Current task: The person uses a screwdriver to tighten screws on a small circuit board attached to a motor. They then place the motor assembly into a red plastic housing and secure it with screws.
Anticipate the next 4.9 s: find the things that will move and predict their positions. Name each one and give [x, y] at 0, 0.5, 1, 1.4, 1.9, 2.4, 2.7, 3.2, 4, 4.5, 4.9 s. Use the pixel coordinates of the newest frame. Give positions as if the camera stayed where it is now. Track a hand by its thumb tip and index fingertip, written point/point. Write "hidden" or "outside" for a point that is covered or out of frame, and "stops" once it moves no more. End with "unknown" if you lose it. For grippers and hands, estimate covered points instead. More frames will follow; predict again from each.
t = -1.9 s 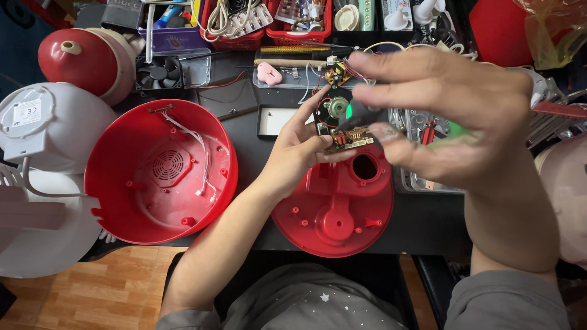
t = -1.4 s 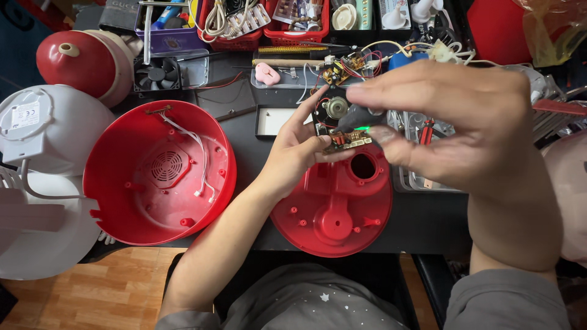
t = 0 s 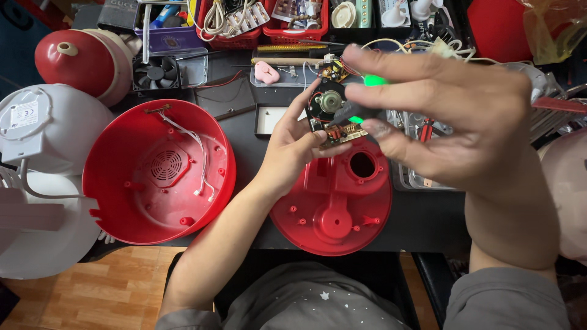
dark screwdriver with green light: [358, 111] [359, 105] [357, 117] [362, 115] [352, 130] [357, 135] [361, 128] [363, 130] [353, 109] [349, 123] [370, 120]
motor assembly with circuit board: [332, 115] [331, 114] [330, 113] [330, 112] [324, 108] [321, 105] [319, 103] [322, 106] [306, 96] [313, 99] [305, 100]
left hand: [327, 132]/[319, 80] [325, 130]/[317, 76] [325, 131]/[315, 77] [328, 132]/[316, 77] [322, 129]/[307, 75] [319, 126]/[302, 72] [316, 125]/[298, 72] [320, 126]/[301, 73] [306, 118]/[281, 66] [313, 122]/[289, 72] [280, 107]/[280, 73]
right hand: [363, 110]/[356, 93] [355, 129]/[352, 76] [354, 133]/[343, 97] [362, 140]/[342, 130] [352, 139]/[351, 131] [350, 153]/[359, 120] [374, 138]/[350, 144] [347, 166]/[360, 145] [351, 122]/[335, 117] [338, 139]/[350, 131] [366, 139]/[371, 109]

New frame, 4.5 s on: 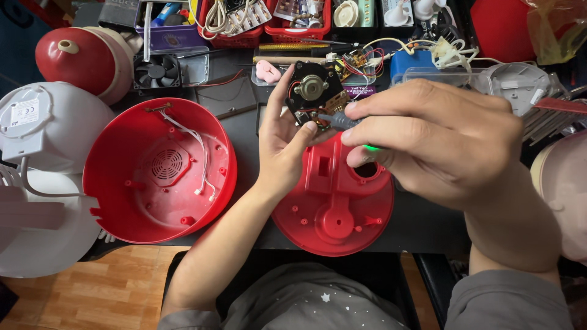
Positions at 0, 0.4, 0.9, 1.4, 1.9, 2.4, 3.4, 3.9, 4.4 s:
dark screwdriver with green light: [352, 123] [374, 120] [365, 110] [359, 104] [379, 98] [504, 153] [473, 163] [457, 181] [450, 187]
motor assembly with circuit board: [315, 99] [307, 99] [322, 123] [337, 144] [326, 124] [333, 130] [350, 160] [350, 169] [349, 174]
round red plastic housing base: [333, 193] [333, 193] [333, 193] [333, 193] [333, 193] [333, 193] [333, 193] [333, 193] [321, 184]
left hand: [315, 122]/[291, 71] [282, 106]/[282, 72] [297, 109]/[311, 89] [322, 126]/[328, 103] [307, 111]/[318, 92] [317, 114]/[326, 99] [336, 145]/[339, 133] [335, 156]/[345, 141] [335, 164]/[340, 147]
right hand: [341, 139]/[353, 131] [370, 139]/[375, 109] [395, 54]/[361, 53] [339, 113]/[329, 87] [345, 120]/[342, 84] [385, 188]/[406, 160] [362, 201]/[356, 141] [368, 194]/[359, 177] [373, 197]/[359, 181]

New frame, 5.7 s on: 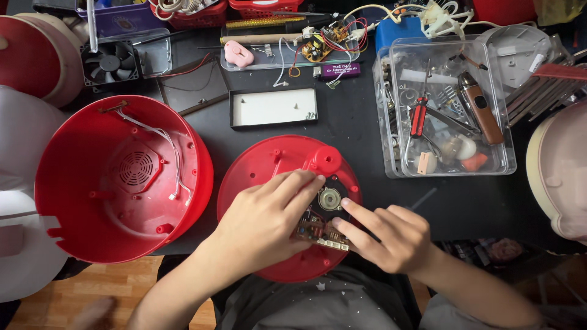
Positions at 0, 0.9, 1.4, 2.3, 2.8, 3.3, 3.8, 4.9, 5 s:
dark screwdriver with green light: [417, 204] [422, 218] [426, 214] [380, 246] [444, 213] [440, 218] [438, 216] [381, 252] [394, 249]
motor assembly with circuit board: [327, 213] [330, 229] [333, 222] [335, 201] stops
round red plastic housing base: [290, 208] [293, 213] [294, 212] [288, 217] [281, 218] [286, 214] stops
left hand: [306, 231]/[318, 180] [293, 219]/[323, 196] [318, 236]/[324, 194] [313, 217]/[317, 174] [315, 218]/[319, 175] [315, 215]/[318, 178] [318, 221]/[318, 177] [304, 204]/[320, 174] [304, 206]/[320, 174]
right hand: [347, 230]/[338, 219] [353, 250]/[343, 239] [358, 239]/[345, 230] [358, 216]/[345, 210] [329, 251]/[340, 215] [334, 244]/[337, 216] [339, 239]/[338, 213] [335, 253]/[343, 206] [341, 253]/[361, 197]

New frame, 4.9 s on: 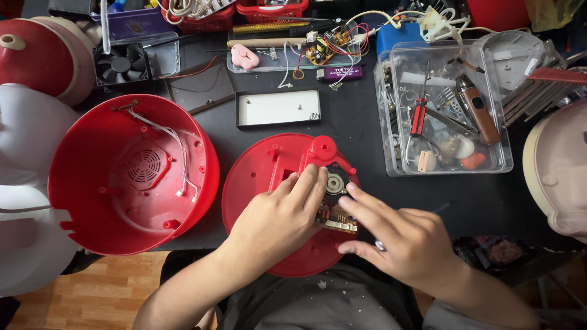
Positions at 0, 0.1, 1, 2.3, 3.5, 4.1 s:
dark screwdriver with green light: [382, 245] [394, 241] [383, 255] [376, 257] hidden [389, 232]
motor assembly with circuit board: [337, 197] [337, 198] [335, 200] [332, 203] [333, 204] [329, 210]
left hand: [307, 199]/[323, 171] [307, 202]/[323, 170] [303, 194]/[319, 174] [308, 202]/[323, 183] [314, 206]/[327, 183] [318, 216]/[322, 191]
right hand: [337, 246]/[345, 200] [343, 246]/[362, 192] [344, 232]/[353, 213] [343, 237]/[349, 220] [338, 246]/[353, 215] [351, 240]/[360, 186]

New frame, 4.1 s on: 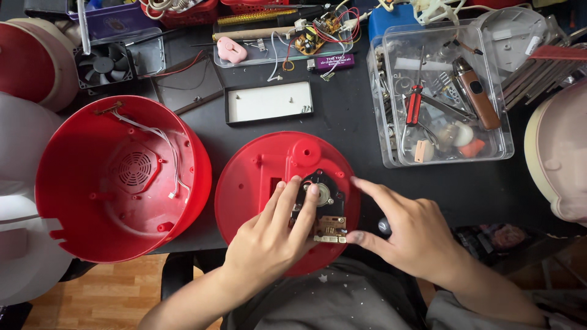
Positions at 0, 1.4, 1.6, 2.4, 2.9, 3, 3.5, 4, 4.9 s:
dark screwdriver with green light: [385, 226] [375, 238] [372, 239] [370, 237] [369, 236] [368, 236] [369, 234] [370, 231] [374, 230]
motor assembly with circuit board: [323, 207] [334, 209] [334, 209] [334, 204] stops
round red plastic housing base: [288, 203] [297, 207] [296, 210] [294, 212] [294, 214] stops
left hand: [312, 214]/[314, 188] [302, 243]/[284, 181] [307, 229]/[283, 179] [311, 223]/[299, 190] [309, 220]/[303, 189] [309, 220]/[302, 188] [309, 221]/[305, 188] [332, 240]/[302, 187] [316, 232]/[311, 161]
right hand: [347, 236]/[355, 180] [334, 243]/[356, 189] [332, 244]/[357, 189] [332, 241]/[353, 184] [330, 238]/[349, 182] [329, 239]/[350, 182] [330, 241]/[349, 180] [329, 239]/[347, 177] [330, 239]/[342, 182]

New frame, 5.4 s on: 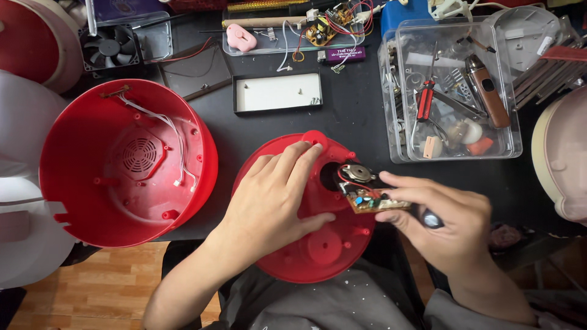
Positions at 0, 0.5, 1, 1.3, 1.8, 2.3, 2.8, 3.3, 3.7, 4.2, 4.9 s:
dark screwdriver with green light: [431, 219] [408, 222] [399, 231] hidden hidden hidden hidden hidden hidden hidden hidden
motor assembly with circuit board: [366, 188] [349, 188] [350, 195] [350, 203] [350, 205] [349, 207] stops
round red plastic housing base: [304, 207] [316, 213] [315, 211] [314, 209] [320, 193] [319, 193] [320, 194] [322, 195] [323, 196] [323, 206] [322, 209]
left hand: [329, 219]/[319, 145] [341, 213]/[319, 148] [336, 219]/[325, 154] [349, 222]/[328, 166] [348, 220]/[335, 180] [347, 223]/[337, 182] [348, 225]/[336, 181] [348, 228]/[337, 182] [346, 228]/[338, 181] [346, 229]/[340, 180] [359, 237]/[340, 180]
right hand: [376, 210]/[388, 195] [362, 213]/[369, 207] [358, 216]/[372, 216] [373, 217]/[377, 225] [368, 221]/[371, 226] [365, 227]/[372, 232] [368, 228]/[373, 233] [371, 230]/[375, 238] [370, 227]/[375, 237] [372, 229]/[380, 239] [356, 239]/[372, 236]

